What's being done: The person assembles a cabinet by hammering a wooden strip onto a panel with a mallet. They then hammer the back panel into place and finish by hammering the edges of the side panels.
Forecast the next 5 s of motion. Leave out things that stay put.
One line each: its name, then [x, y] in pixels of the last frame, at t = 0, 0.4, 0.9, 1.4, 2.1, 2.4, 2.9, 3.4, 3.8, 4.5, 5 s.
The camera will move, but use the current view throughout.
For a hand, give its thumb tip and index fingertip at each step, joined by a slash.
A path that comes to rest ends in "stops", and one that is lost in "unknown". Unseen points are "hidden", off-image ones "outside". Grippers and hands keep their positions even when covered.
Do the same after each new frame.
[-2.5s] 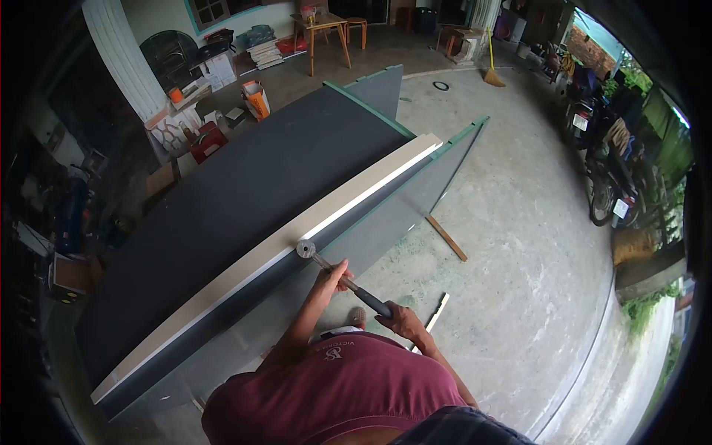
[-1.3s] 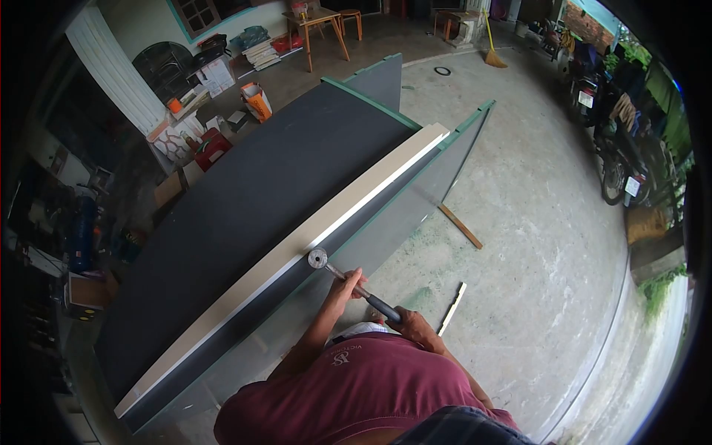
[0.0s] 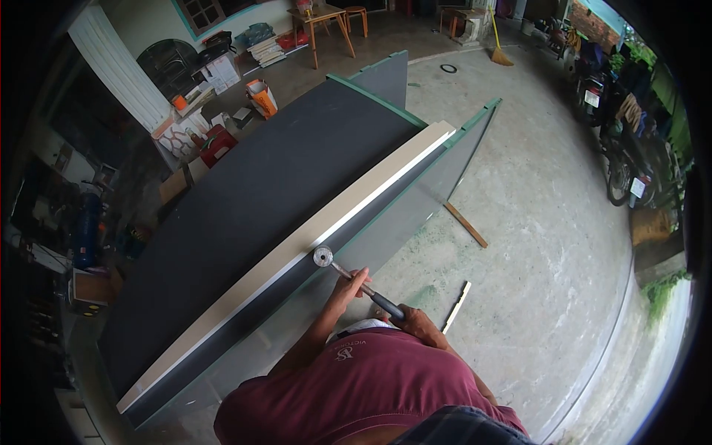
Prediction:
metal mallet with yellow face and black grip: [354, 280] [355, 281] [380, 246] [417, 187] [439, 109] [440, 109] [438, 110] [440, 114] [439, 114] [440, 123] [530, 139]
left hand: [367, 270]/[368, 283] [365, 268]/[367, 286] [403, 243]/[395, 254] [441, 176]/[433, 192] [435, 101]/[438, 116] [432, 104]/[438, 117] [430, 106]/[436, 116] [432, 107]/[438, 119] [431, 108]/[437, 119] [443, 114]/[445, 127] [543, 128]/[542, 139]
right hand: [392, 319]/[396, 316] [398, 314]/[402, 308] [406, 289]/[410, 282] [433, 239]/[440, 235] [473, 130]/[469, 117] [474, 123]/[469, 115] [470, 123]/[465, 113] [470, 127]/[467, 118] [471, 129]/[468, 118] [474, 158]/[472, 148] [548, 170]/[546, 164]

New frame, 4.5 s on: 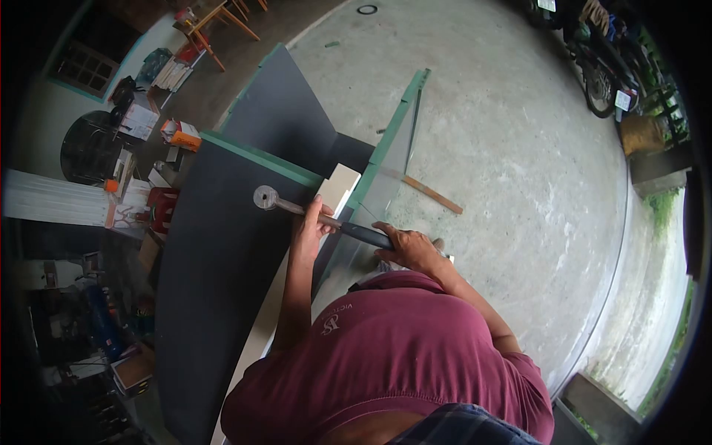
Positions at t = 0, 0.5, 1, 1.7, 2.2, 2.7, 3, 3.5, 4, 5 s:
metal mallet with yellow face and black grip: [318, 217] [479, 158] [518, 121] [457, 37] [416, 47] [352, 12] [319, 14] [221, 70] [216, 87] [223, 92]
left hand: [317, 201]/[328, 216] [500, 140]/[500, 157] [538, 106]/[539, 118] [465, 17]/[469, 24] [411, 25]/[419, 28] outside outside/[312, 12] [214, 73]/[218, 75] [211, 97]/[214, 95] [208, 116]/[213, 112]
right hand: [380, 254]/[379, 228] [512, 191]/[510, 176] [541, 151]/[537, 140] [488, 49]/[480, 43] [432, 32]/[421, 33] outside/[363, 3] outside/[335, 4] [252, 46]/[252, 50] [243, 62]/[245, 62] [251, 62]/[251, 67]

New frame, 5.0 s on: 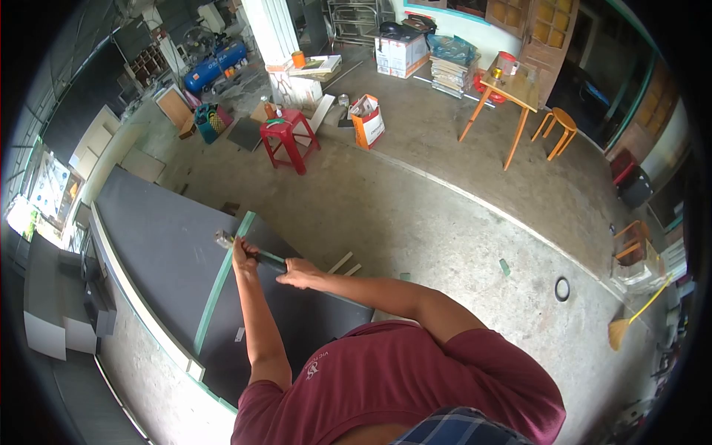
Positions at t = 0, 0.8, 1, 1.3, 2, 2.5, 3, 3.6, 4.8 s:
metal mallet with yellow face and black grip: [250, 250] [358, 351] [381, 369] [398, 401] [357, 441] outside outside outside outside
left hand: [235, 235]/[242, 238] [328, 336]/[345, 342] [367, 359]/[382, 365] [393, 396]/[405, 398] outside outside outside outside outside
right hand: [278, 280]/[289, 273] [400, 355]/[399, 346] [417, 372]/[415, 365] [430, 399]/[426, 390] [402, 439]/[401, 432] outside outside outside outside

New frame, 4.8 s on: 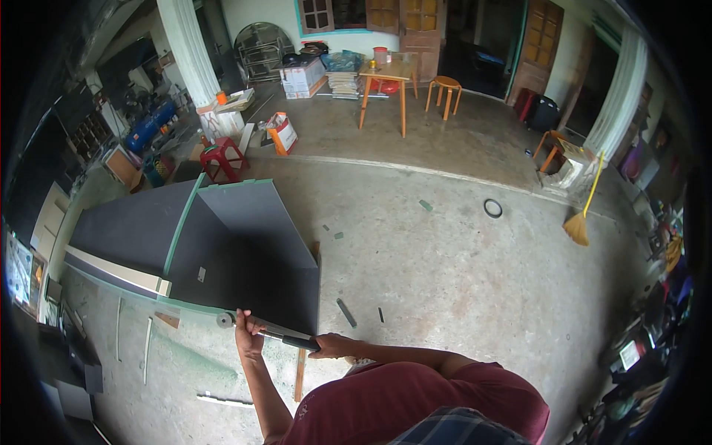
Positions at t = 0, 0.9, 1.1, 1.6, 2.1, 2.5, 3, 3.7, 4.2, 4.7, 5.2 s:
metal mallet with yellow face and black grip: [267, 333] [324, 428] [319, 439] outside outside outside [183, 439] [196, 430] [173, 410] [145, 419] [131, 418]
left hand: [236, 310]/[248, 314] [311, 426]/[325, 432] [303, 436]/[318, 441] outside outside outside [165, 427]/[170, 432] [180, 417]/[185, 422] [157, 397]/[160, 404] [129, 406]/[133, 413] [115, 407]/[119, 413]
right hand: [311, 355]/[313, 346] [365, 427]/[361, 414] [363, 437]/[359, 426] outside outside outside outside/[217, 441] [228, 442]/[227, 437] [206, 429]/[206, 422] [174, 439]/[174, 431] [158, 433]/[159, 428]

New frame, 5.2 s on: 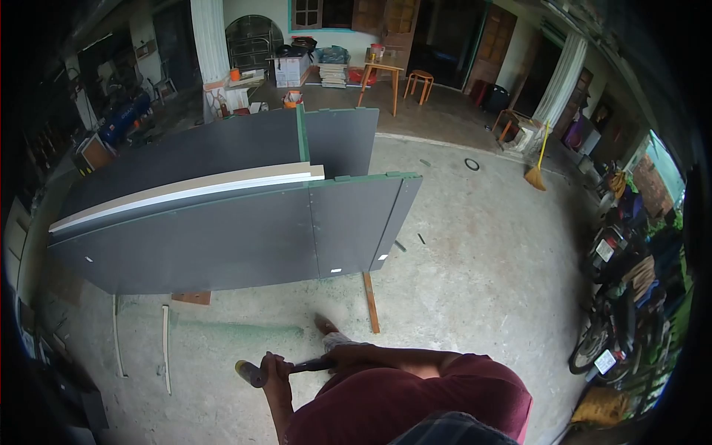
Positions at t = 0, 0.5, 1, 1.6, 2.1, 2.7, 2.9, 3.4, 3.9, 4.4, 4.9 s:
metal mallet with yellow face and black grip: [287, 369] [244, 308] [226, 244] [166, 241] [127, 243] [146, 188] [154, 175] [128, 182] [118, 219] [121, 228] [119, 227]
left hand: [269, 353]/[278, 361] [227, 281]/[236, 288] [219, 218]/[226, 226] [159, 217]/[164, 224] [118, 222]/[122, 228] [147, 173]/[150, 178] [149, 177]/[157, 168] [125, 199]/[135, 197] [122, 206]/[131, 212] [113, 210]/[122, 218] [114, 213]/[121, 221]
right hand: [332, 371]/[327, 366] [285, 320]/[278, 316] [258, 262]/[257, 260] [187, 261]/[189, 259] [141, 265]/[146, 263] [143, 198]/[149, 198] [150, 175]/[154, 180] [124, 180]/[127, 185] [112, 221]/[117, 224] [119, 226]/[124, 229] [113, 224]/[118, 227]

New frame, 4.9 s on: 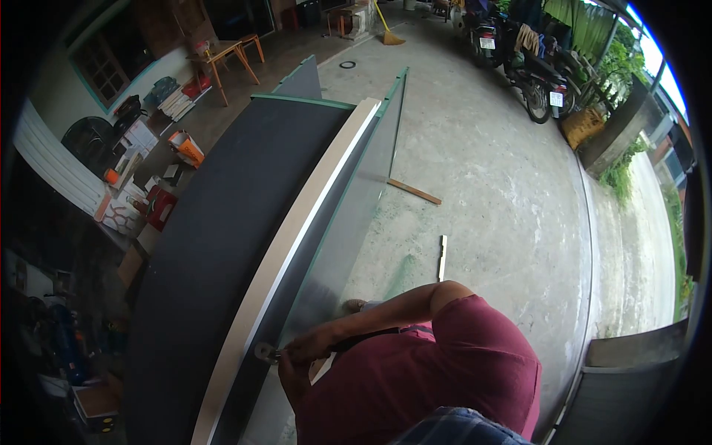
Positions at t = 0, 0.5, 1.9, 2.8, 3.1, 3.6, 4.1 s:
metal mallet with yellow face and black grip: [306, 350] [305, 345] [313, 378] outside outside outside outside
left hand: [283, 351]/[297, 344] [282, 347]/[298, 339] [289, 374]/[303, 366] [356, 444]/[366, 439] outside outside outside
right hand: [294, 365]/[293, 362] [289, 357]/[288, 356] [305, 387]/[305, 382] outside outside outside outside

